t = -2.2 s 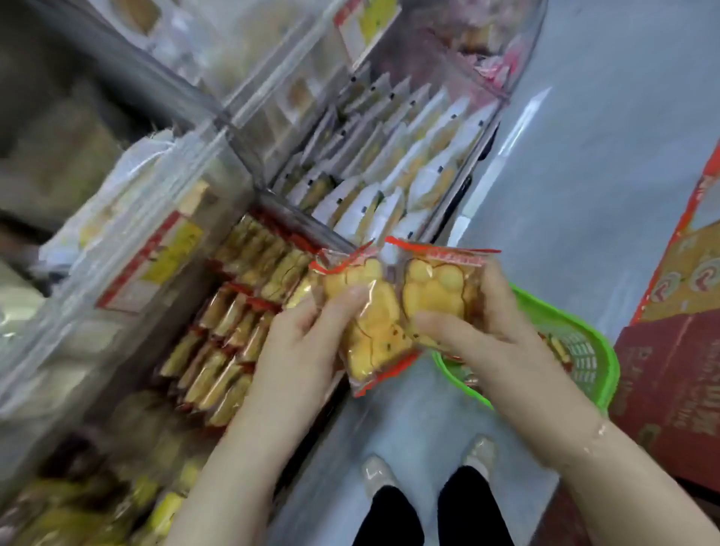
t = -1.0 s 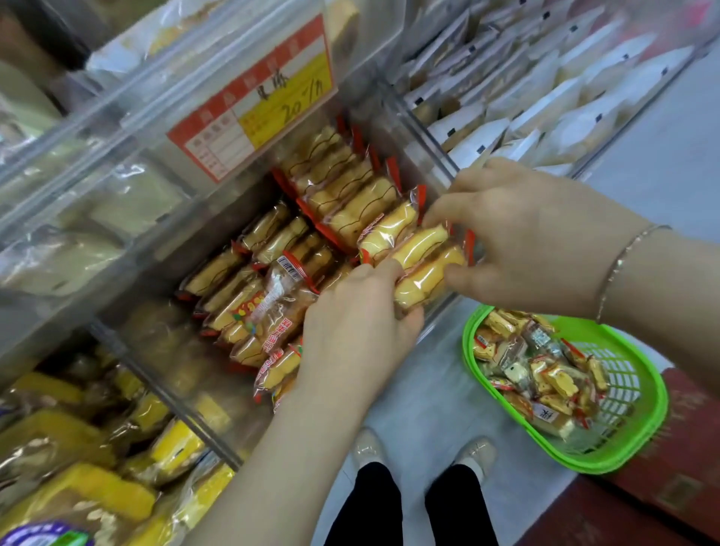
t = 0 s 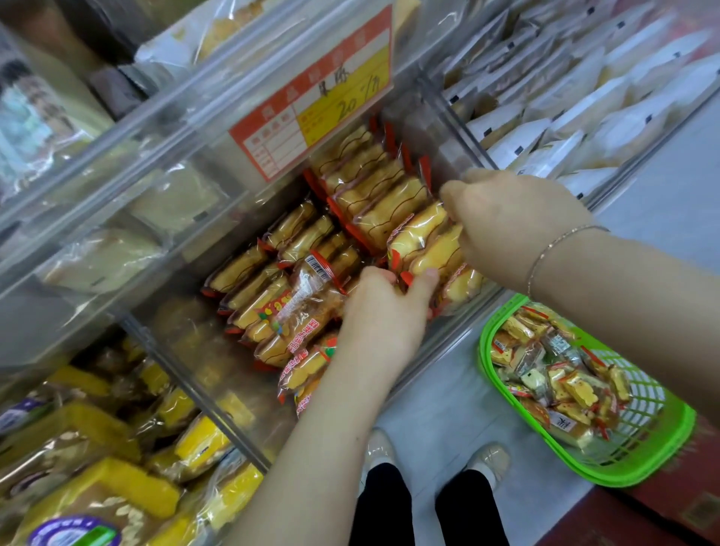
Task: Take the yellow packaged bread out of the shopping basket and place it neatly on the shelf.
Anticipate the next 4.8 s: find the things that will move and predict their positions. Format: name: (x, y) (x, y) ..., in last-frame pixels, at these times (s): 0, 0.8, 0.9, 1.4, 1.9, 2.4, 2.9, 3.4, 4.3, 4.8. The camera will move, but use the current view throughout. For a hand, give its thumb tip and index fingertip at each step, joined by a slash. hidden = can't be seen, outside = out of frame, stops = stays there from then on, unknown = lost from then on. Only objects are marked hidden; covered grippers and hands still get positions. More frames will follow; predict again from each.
yellow bear bread packet with red edges: (308, 298) (308, 298) (308, 298) (315, 301) (292, 322) (269, 287) (288, 240) (277, 210) hidden hidden
yellow bear bread packet with red edges: hidden (388, 336) (388, 336) (343, 358) (347, 355) (365, 252) (373, 254) (338, 261) (288, 221) (285, 226)
left hand: (439, 265)/(404, 276) (382, 228)/(368, 210) (377, 231)/(362, 206) (325, 322)/(297, 259) (310, 278)/(297, 287) (266, 289)/(276, 282) (307, 257)/(268, 250) (283, 215)/(238, 226) (282, 238)/(234, 236) (286, 246)/(224, 222)
right hand: (470, 223)/(453, 211) (416, 264)/(416, 221) (416, 261)/(415, 223) (336, 320)/(327, 295) (368, 364)/(319, 260) (369, 228)/(346, 257) (387, 289)/(384, 252) (358, 269)/(346, 232) (303, 258)/(309, 211) (301, 262)/(300, 198)

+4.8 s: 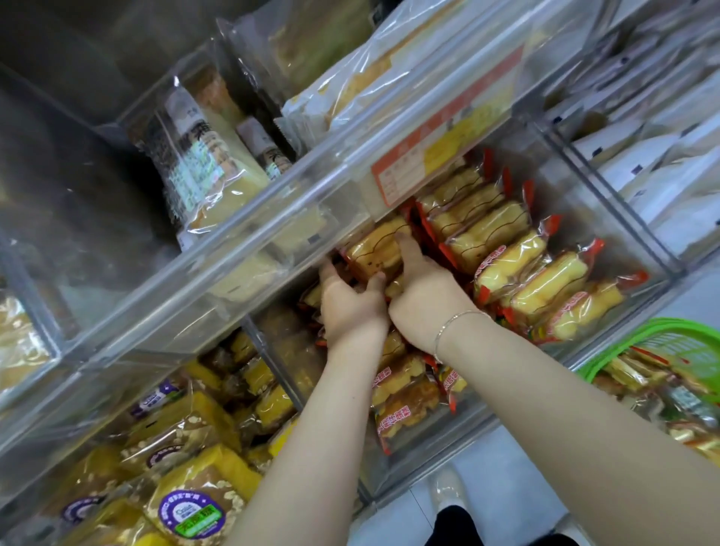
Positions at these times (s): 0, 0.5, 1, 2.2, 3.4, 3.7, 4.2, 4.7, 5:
yellow bear bread packet with red edges: hidden hidden hidden hidden hidden (506, 286) (386, 305) (367, 281) (377, 269)
yellow bear bread packet with red edges: hidden hidden hidden outside hidden (622, 223) (438, 293) (431, 308) (447, 305)
yellow bear bread packet with red edges: hidden hidden hidden (665, 392) (472, 330) (430, 366) (420, 393) stops
left hand: (376, 266)/(321, 243) outside (677, 449)/(682, 437) (658, 401)/(650, 376) (510, 347)/(442, 272) (431, 401)/(429, 332) (429, 328)/(410, 285) (364, 289)/(350, 268) (386, 283)/(363, 266)
right hand: (392, 282)/(393, 222) outside outside outside outside (503, 304)/(498, 280) (419, 361)/(424, 307) (413, 347)/(472, 327) (465, 339)/(483, 295)

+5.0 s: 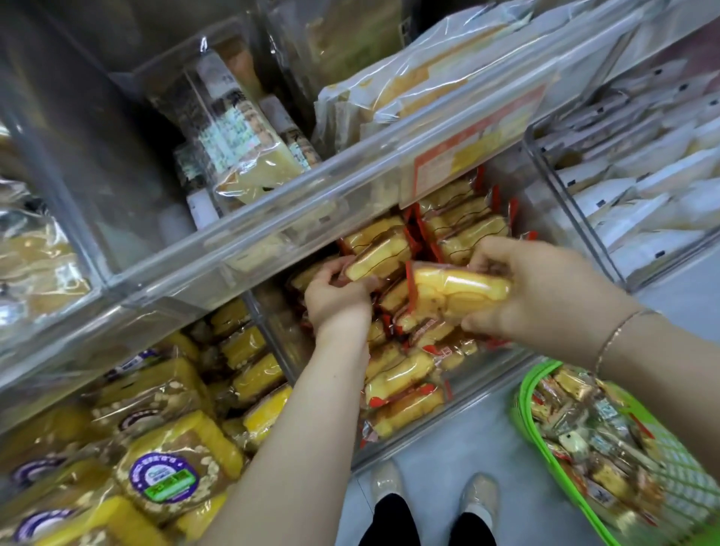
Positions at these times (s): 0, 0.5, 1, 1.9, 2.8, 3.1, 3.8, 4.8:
yellow bear bread packet with red edges: (379, 258) (375, 269) (372, 255) (381, 241) stops
yellow bear bread packet with red edges: (456, 289) (455, 282) (387, 280) (395, 265) stops
yellow bear bread packet with red edges: (399, 377) (399, 377) (399, 377) (399, 377) (399, 377) (399, 377) (399, 377) (445, 319)
left hand: (377, 275)/(356, 256) (369, 271)/(352, 257) (355, 278)/(350, 257) (342, 243)/(327, 245) (390, 241)/(386, 229) (410, 291)/(424, 258) (377, 334)/(389, 320) (405, 307)/(400, 288)
right hand: (451, 328)/(472, 290) (474, 310)/(471, 273) (424, 269)/(411, 255) (446, 263)/(429, 210) (504, 259)/(494, 225) (502, 302)/(460, 254) (437, 356)/(413, 322) (462, 303)/(457, 285)

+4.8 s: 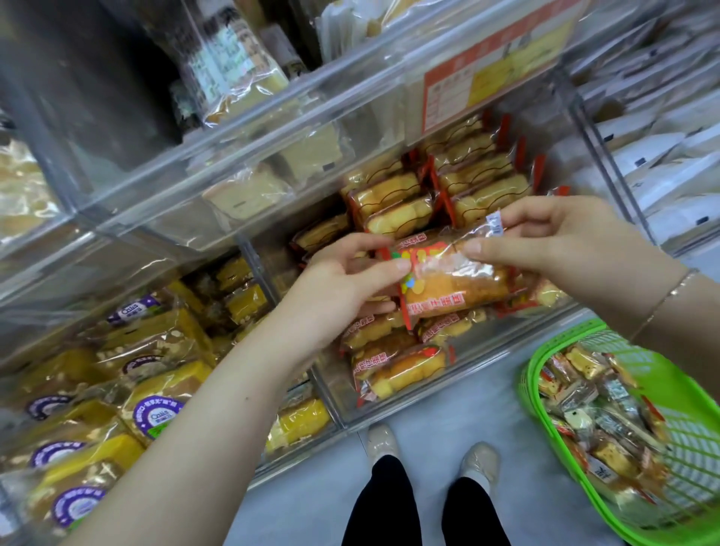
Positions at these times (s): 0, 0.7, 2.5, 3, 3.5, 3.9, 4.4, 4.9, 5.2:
yellow bear bread packet with red edges: (452, 277) (441, 296) (428, 256) stops
yellow bear bread packet with red edges: (405, 371) (405, 371) (406, 371) (464, 288) (441, 292) (441, 284) (440, 280) (442, 283) (450, 283)
left hand: (411, 264)/(407, 246) (425, 313)/(413, 247) (419, 263)/(378, 246) (419, 275)/(385, 246) (432, 262)/(426, 296) (435, 308)/(431, 268) (445, 298)/(373, 250) (426, 302)/(384, 271) (713, 415)/outside
right hand: (471, 257)/(468, 241) (465, 314)/(452, 263) (421, 387)/(387, 360) (471, 284)/(464, 267) (450, 299)/(464, 289) (432, 288)/(467, 279) (449, 276)/(474, 278) (468, 256)/(483, 270) outside

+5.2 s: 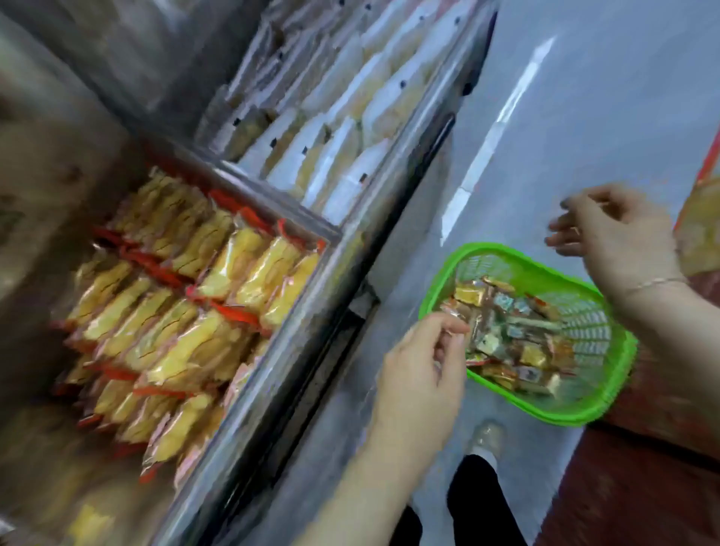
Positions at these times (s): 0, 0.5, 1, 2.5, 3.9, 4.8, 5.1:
yellow bear bread packet with red edges: hidden (477, 295) (481, 297) (233, 236) (83, 407) stops
yellow bear bread packet with red edges: hidden hidden hidden (219, 369) hidden outside outside
yellow bear bread packet with red edges: hidden hidden hidden hidden (7, 415) (138, 394) (151, 376)
yellow bear bread packet with red edges: hidden hidden hidden (442, 323) (189, 291) hidden hidden
left hand: (457, 332)/(471, 331) (470, 322)/(474, 303) (479, 303)/(474, 299) (291, 314)/(240, 201) (114, 378)/(122, 359) (225, 385)/(143, 345) (221, 369)/(165, 358)
right hand: (568, 194)/(556, 200) (551, 369)/(563, 358) (544, 344)/(556, 333) (326, 184)/(280, 229) (182, 360)/(161, 330) (233, 326)/(236, 312) (257, 321)/(230, 288)

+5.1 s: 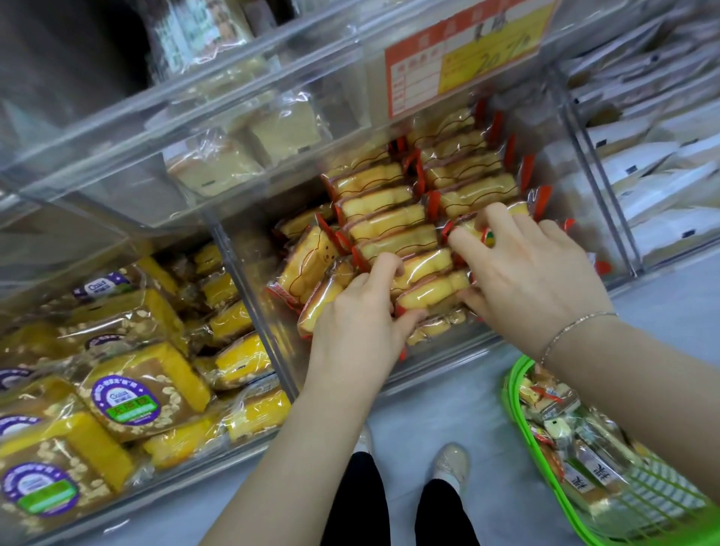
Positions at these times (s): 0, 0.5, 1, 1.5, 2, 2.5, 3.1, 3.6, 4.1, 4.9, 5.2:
yellow bear bread packet with red edges: (324, 299) (324, 299) (324, 299) (324, 299) (324, 299) (324, 299) (324, 299) (324, 299) (324, 299) (323, 274) (483, 261)
yellow bear bread packet with red edges: (433, 292) (444, 340) stops
yellow bear bread packet with red edges: hidden (585, 250) (504, 281) (535, 261) (479, 313) (517, 302) (435, 308) (431, 310) (430, 313) (430, 313) hidden
left hand: (428, 309)/(404, 273) (441, 330)/(407, 282) (483, 302)/(469, 249) (388, 242)/(411, 259) (418, 291)/(432, 257) (399, 343)/(390, 318) (404, 310)/(398, 310) (401, 330)/(387, 312) (390, 267)/(396, 298) (334, 281)/(310, 276) (439, 272)/(451, 234)
right hand: (476, 290)/(479, 250) (508, 202)/(505, 163) (487, 191)/(458, 224) (454, 265)/(475, 226) (474, 284)/(471, 233) (515, 310)/(500, 274) (456, 315)/(442, 301) (459, 304)/(451, 277) (480, 310)/(437, 251) (431, 291)/(412, 252) (486, 266)/(456, 226)

